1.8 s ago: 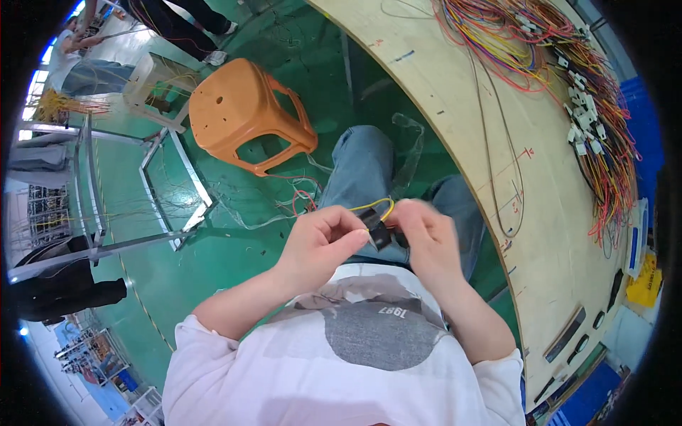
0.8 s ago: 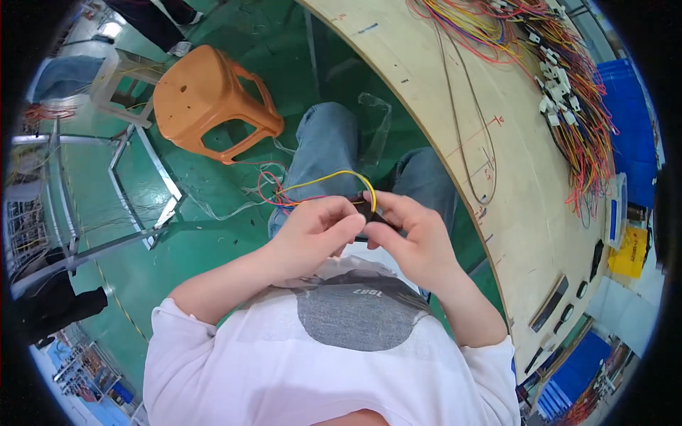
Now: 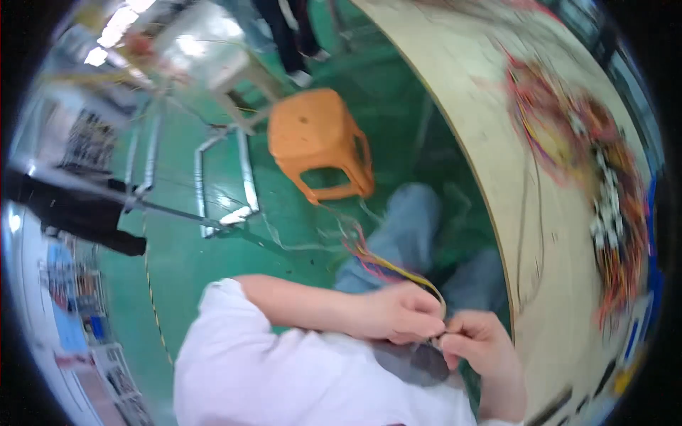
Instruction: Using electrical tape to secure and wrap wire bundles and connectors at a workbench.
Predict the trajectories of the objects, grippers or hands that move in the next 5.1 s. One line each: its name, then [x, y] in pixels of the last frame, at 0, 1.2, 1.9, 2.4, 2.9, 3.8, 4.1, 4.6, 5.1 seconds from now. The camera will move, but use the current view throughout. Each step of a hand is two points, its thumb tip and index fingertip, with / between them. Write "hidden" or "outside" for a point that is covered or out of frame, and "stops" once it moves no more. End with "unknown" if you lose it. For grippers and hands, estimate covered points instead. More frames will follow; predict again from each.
black electrical tape roll: [437, 345] [570, 301] [564, 293] stops
multicolored wire harness with white connectors: [384, 268] [414, 256] [389, 274] [394, 209] [409, 135] [429, 129] [523, 77] outside outside
left hand: [443, 329]/[425, 337] [403, 210]/[420, 202] [422, 268]/[420, 269] [406, 201]/[418, 216] [428, 132]/[442, 156] [339, 172]/[355, 194] [408, 215]/[411, 204] unknown
right hand: [443, 343]/[444, 346] [565, 313]/[576, 283] [566, 311]/[583, 289] [497, 237]/[507, 199] [469, 102]/[483, 39] [556, 132]/[576, 197] unknown

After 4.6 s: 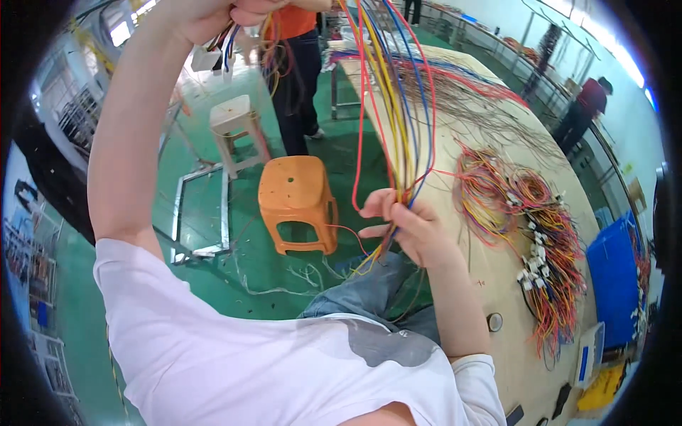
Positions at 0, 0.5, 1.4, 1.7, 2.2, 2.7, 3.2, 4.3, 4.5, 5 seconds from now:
multicolored wire harness with white connectors: [392, 101] [279, 108] [335, 254] [284, 210] [321, 213] [267, 220] [296, 208] [322, 218] [352, 243] [384, 247]
left hand: outside outside/[161, 7] [349, 251]/[337, 270] [227, 184]/[226, 201] [320, 216]/[322, 222] [222, 195]/[222, 212] [294, 207]/[302, 219] [319, 220]/[320, 232] [342, 257]/[341, 258] [364, 249]/[363, 229]
right hand: [397, 203]/[384, 205] [385, 236]/[389, 257] [361, 254]/[373, 260] [443, 263]/[448, 277] [327, 239]/[332, 244] [459, 241]/[462, 254] [321, 227]/[325, 234] [340, 231]/[347, 234] [386, 242]/[390, 244] [390, 214]/[391, 221]

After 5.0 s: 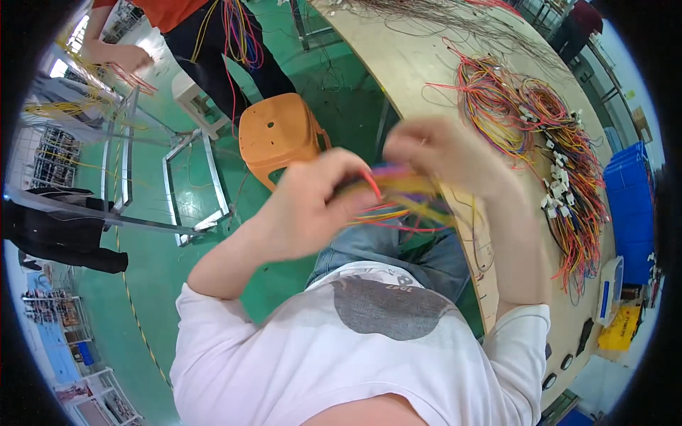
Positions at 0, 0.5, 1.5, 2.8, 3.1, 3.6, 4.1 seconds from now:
multicolored wire harness with white connectors: [396, 192] [344, 153] [369, 125] [410, 223] [394, 241] [551, 11] hidden
left hand: [372, 200]/[367, 173] [323, 143]/[324, 141] [397, 160]/[382, 128] [388, 194]/[395, 211] [359, 252]/[364, 254] [557, 34]/[538, 29] [406, 98]/[403, 69]
right hand: [398, 148]/[400, 156] [398, 199]/[388, 199] [395, 129]/[404, 125] [463, 124]/[457, 136] [487, 170]/[484, 182] [489, 267]/[488, 266] [460, 235]/[456, 232]

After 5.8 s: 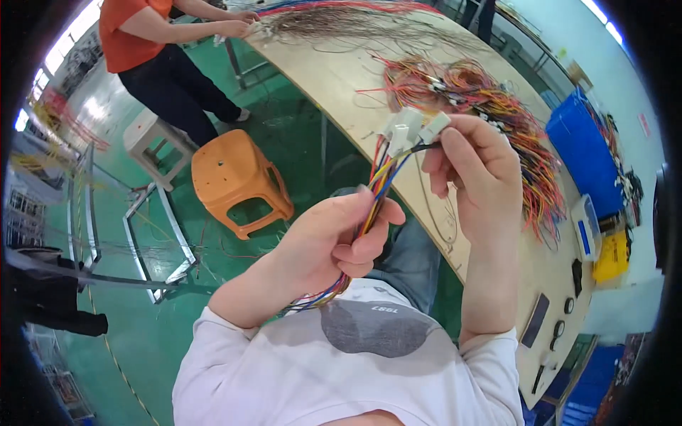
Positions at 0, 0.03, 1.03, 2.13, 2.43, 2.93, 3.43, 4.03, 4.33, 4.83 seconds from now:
black electrical tape roll: [487, 225] [487, 225] [487, 225] [487, 225] [487, 225] [487, 225] [462, 240] [468, 251] stops
multicolored wire harness with white connectors: [375, 197] [377, 200] [395, 171] [362, 262] [366, 264] [450, 233] [455, 231] [396, 230] stops
left hand: [364, 191]/[385, 221] [368, 191]/[393, 221] [397, 183]/[402, 188] [338, 231]/[344, 234] [348, 248]/[349, 245] [440, 248]/[448, 245] [449, 248]/[451, 238] [447, 231]/[444, 230] stops
right hand: [453, 132]/[434, 123] [458, 136]/[440, 128] [458, 124]/[457, 97] [474, 252]/[479, 245] [457, 234]/[462, 224] [484, 245]/[490, 233] [457, 266]/[465, 252] [462, 246]/[461, 251] stops

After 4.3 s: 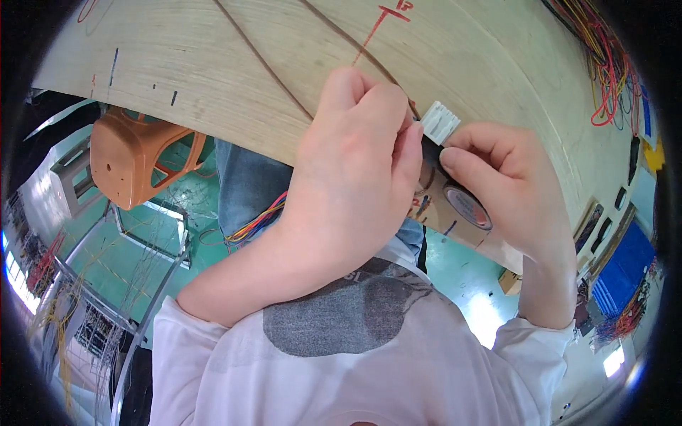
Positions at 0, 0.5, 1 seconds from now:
left hand: [400, 126]/[390, 132] [402, 119]/[388, 125] [419, 133]/[413, 127]
right hand: [450, 156]/[450, 168] [451, 153]/[450, 163] [464, 162]/[461, 172]

